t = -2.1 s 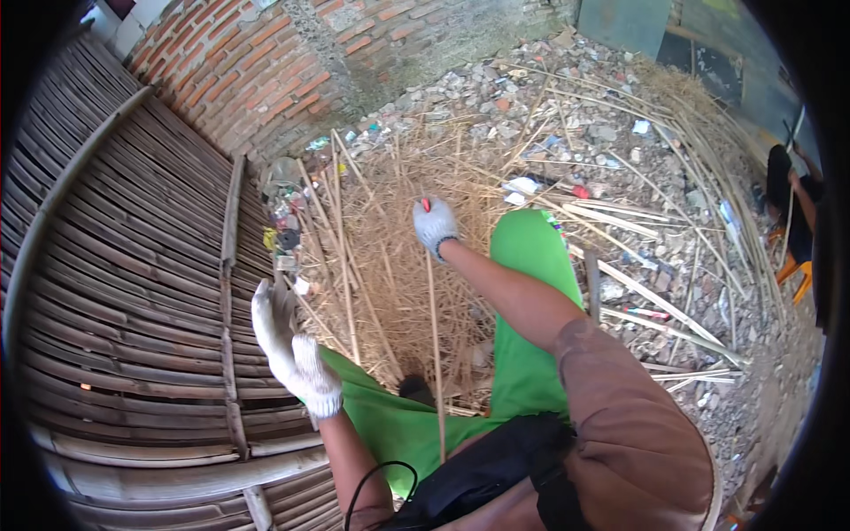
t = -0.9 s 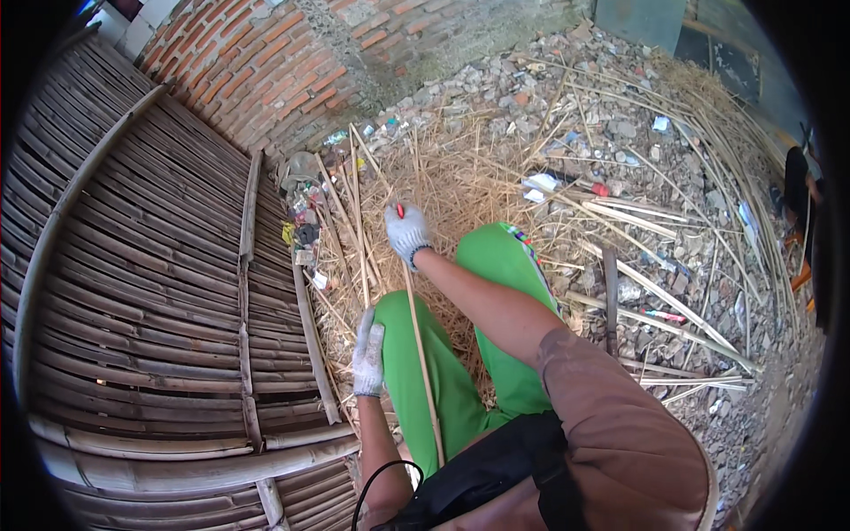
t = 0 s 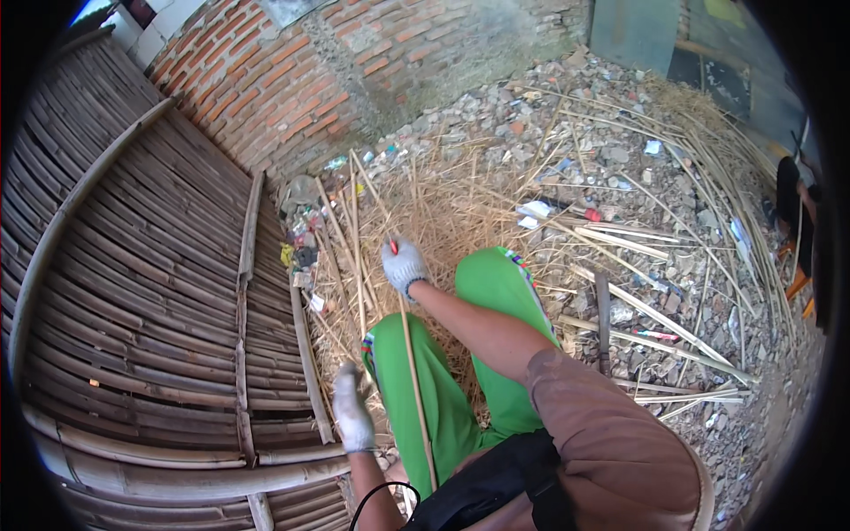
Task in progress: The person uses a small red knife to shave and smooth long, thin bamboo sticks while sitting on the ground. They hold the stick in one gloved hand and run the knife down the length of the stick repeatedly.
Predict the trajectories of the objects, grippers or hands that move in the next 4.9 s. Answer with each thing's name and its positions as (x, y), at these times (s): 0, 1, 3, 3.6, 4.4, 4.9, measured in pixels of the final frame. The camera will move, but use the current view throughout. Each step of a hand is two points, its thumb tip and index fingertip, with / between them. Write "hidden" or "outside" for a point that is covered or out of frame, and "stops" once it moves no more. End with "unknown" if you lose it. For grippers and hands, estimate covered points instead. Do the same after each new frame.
long thin bamboo stick: (412, 356) (410, 368) (458, 331) (451, 327) (450, 343) (449, 343)
small red knife: (393, 247) (395, 239) (476, 221) (467, 213) stops
left hand: (344, 378)/(348, 363) (276, 399)/(263, 312) (459, 338)/(466, 330) (452, 344)/(454, 332) (451, 353)/(447, 342) (449, 354)/(441, 345)
right hand: (382, 243)/(385, 244) (378, 242)/(389, 254) (450, 222)/(458, 238) (441, 213)/(446, 232) stops

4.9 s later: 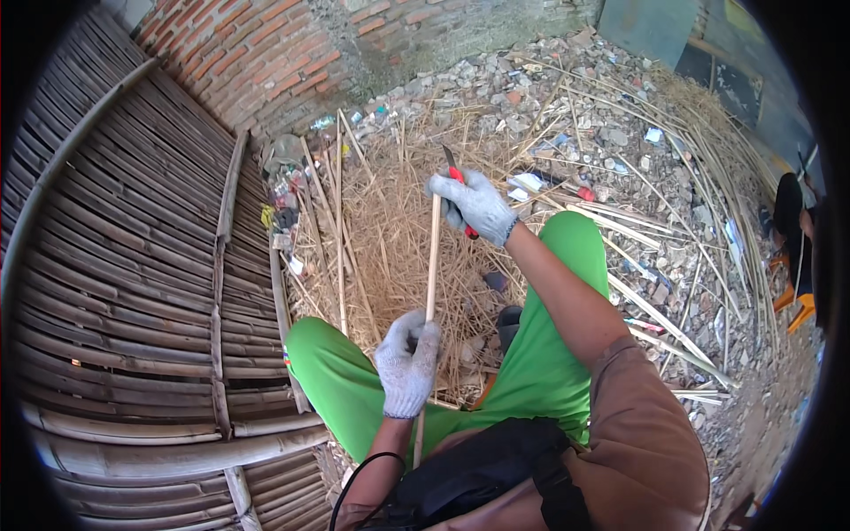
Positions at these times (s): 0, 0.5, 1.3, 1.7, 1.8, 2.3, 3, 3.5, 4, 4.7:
long thin bamboo stick: (430, 316) (414, 329) (420, 313) (415, 324) (415, 324) (407, 329) (404, 328) (396, 333) (418, 325) (408, 316)
small red knife: (458, 181) (424, 228) (418, 238) (413, 232) (412, 230) (399, 227) (398, 227) (389, 229) (418, 223) (404, 228)
left hand: (430, 328)/(423, 317) (412, 286)/(418, 281) (417, 294)/(419, 289) (415, 371)/(409, 347) (394, 377)/(388, 353) (396, 431)/(383, 423) (398, 444)/(388, 434) (394, 457)/(386, 443) (360, 324)/(331, 300) (412, 319)/(412, 312)
right hand: (428, 182)/(433, 197) (401, 255)/(408, 252) (402, 256)/(407, 256) (397, 253)/(401, 252) (394, 251)/(397, 250) (383, 246)/(388, 245) (384, 245)/(388, 246) (376, 245)/(390, 249) (398, 244)/(401, 242) (388, 238)/(395, 238)

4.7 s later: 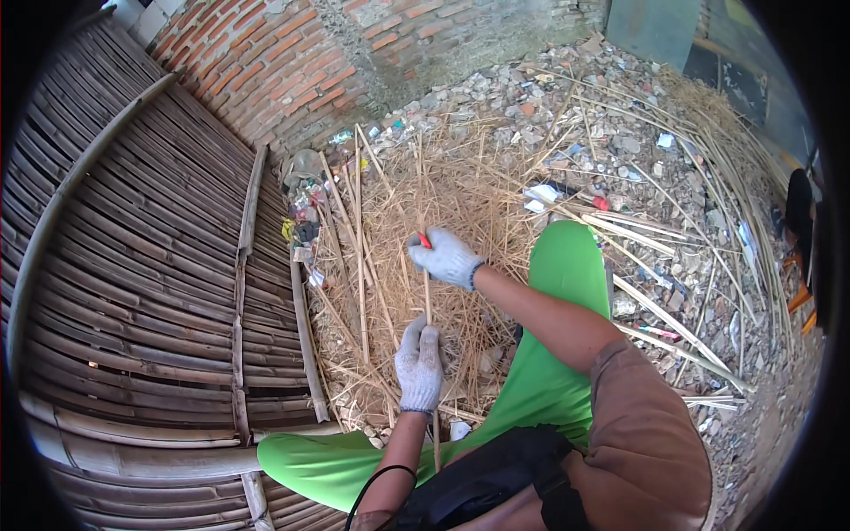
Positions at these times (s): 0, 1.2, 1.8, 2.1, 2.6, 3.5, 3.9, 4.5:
long thin bamboo stick: (429, 325) (477, 326) (461, 329) (469, 334) (465, 323) (467, 305) (479, 351) (472, 334)
small red knife: (425, 240) (485, 266) (458, 269) (476, 256) (476, 220) (475, 217) (496, 192) (497, 189)
left hand: (432, 328)/(432, 322) (479, 356)/(471, 340) (469, 351)/(457, 336) (471, 352)/(458, 332) (458, 405)/(474, 394) (469, 313)/(480, 310) (460, 394)/(474, 381) (455, 412)/(465, 398)
right hand: (409, 250)/(416, 250) (472, 276)/(473, 276) (450, 272)/(455, 275) (457, 265)/(456, 263) (456, 221)/(453, 220) (455, 219)/(457, 222) (475, 191)/(481, 204) (475, 181)/(470, 184)

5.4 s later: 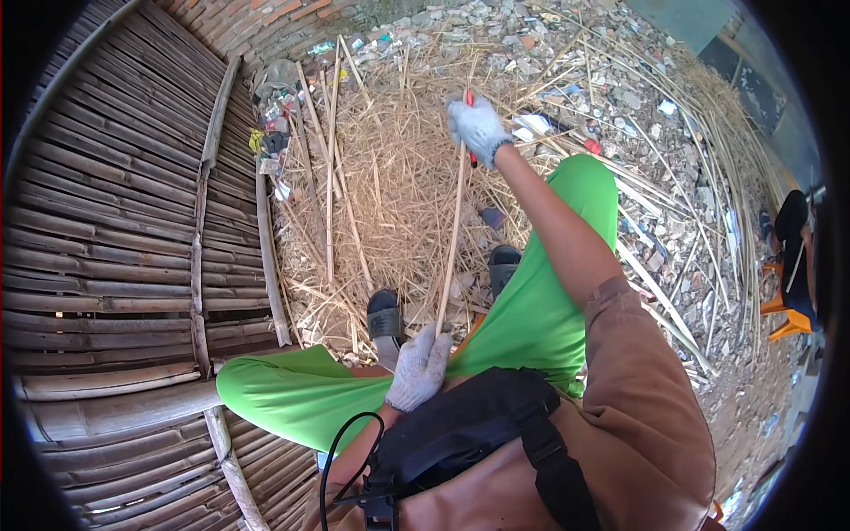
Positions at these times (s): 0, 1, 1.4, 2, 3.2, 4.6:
long thin bamboo stick: (454, 246) (436, 226) (455, 255) (417, 267) (430, 217) (438, 229)
small red knife: (470, 106) (430, 131) (482, 112) (433, 158) (446, 131) (454, 124)
left hand: (446, 338)/(445, 331) (447, 245)/(441, 251) (443, 323)/(452, 314) (405, 318)/(412, 287) (421, 275)/(433, 262) (439, 305)/(440, 290)
right hand: (447, 105)/(446, 109) (411, 139)/(410, 144) (461, 115)/(459, 128) (406, 162)/(423, 174) (427, 126)/(429, 144) (444, 118)/(443, 129)

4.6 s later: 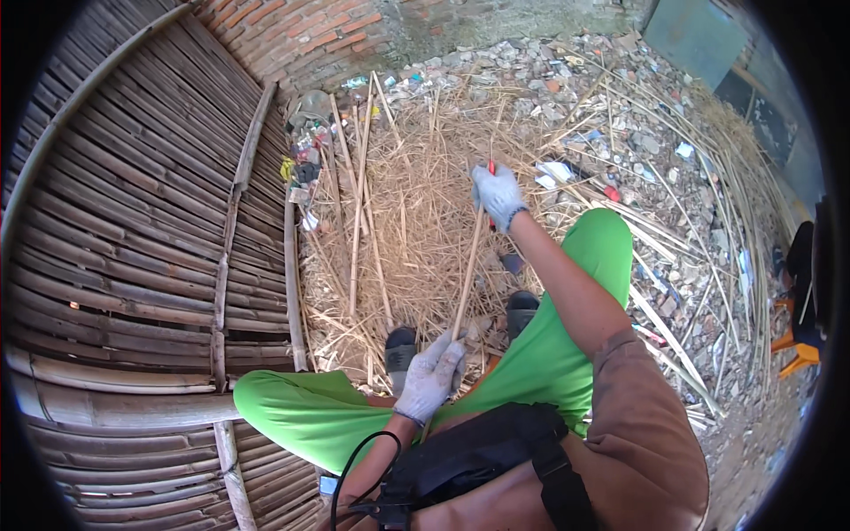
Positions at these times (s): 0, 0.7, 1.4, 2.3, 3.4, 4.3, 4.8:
long thin bamboo stick: (469, 272) (446, 285) (430, 305) (447, 293) (447, 286) (459, 290) (467, 290)
small red knife: (491, 171) (457, 194) (431, 239) (459, 215) (444, 219) (475, 181) (469, 181)
left hand: (464, 344)/(465, 331) (446, 309)/(462, 303) (430, 294)/(437, 296) (437, 319)/(456, 320) (456, 309)/(448, 304) (452, 363)/(456, 352) (459, 362)/(468, 354)
right hand: (482, 165)/(481, 175) (440, 196)/(439, 196) (414, 253)/(417, 249) (437, 224)/(444, 223) (434, 231)/(448, 224) (465, 187)/(474, 190) (462, 193)/(470, 196)

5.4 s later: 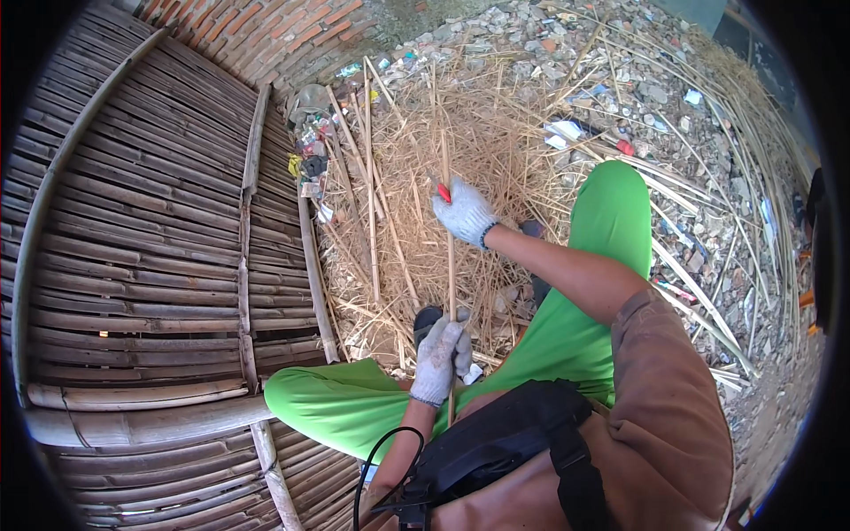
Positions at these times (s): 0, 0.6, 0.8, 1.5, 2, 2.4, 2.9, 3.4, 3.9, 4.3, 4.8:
long thin bamboo stick: (452, 265) (452, 262) (446, 264) (402, 244) (399, 241) (395, 255) (402, 262) (409, 259) (414, 266) (411, 267) (407, 275)
small red knife: (444, 194) (447, 187) (442, 194) (440, 178) (418, 258) (415, 254) (418, 276) (422, 231) (426, 264) (429, 232) (421, 278)
left hand: (455, 325)/(464, 315) (457, 328)/(469, 328) (452, 324)/(463, 321) (407, 288)/(417, 277) (403, 282)/(416, 280) (396, 291)/(415, 295) (399, 296)/(419, 301) (401, 301)/(424, 305) (405, 307)/(430, 316) (406, 305)/(429, 315) (402, 326)/(426, 339)
right hand: (434, 199)/(449, 196) (431, 191)/(445, 194) (424, 198)/(442, 199) (420, 188)/(437, 176) (410, 266)/(430, 256) (405, 265)/(429, 257) (407, 279)/(432, 269) (409, 253)/(435, 248) (414, 264)/(444, 261) (411, 247)/(444, 248) (407, 280)/(435, 271)

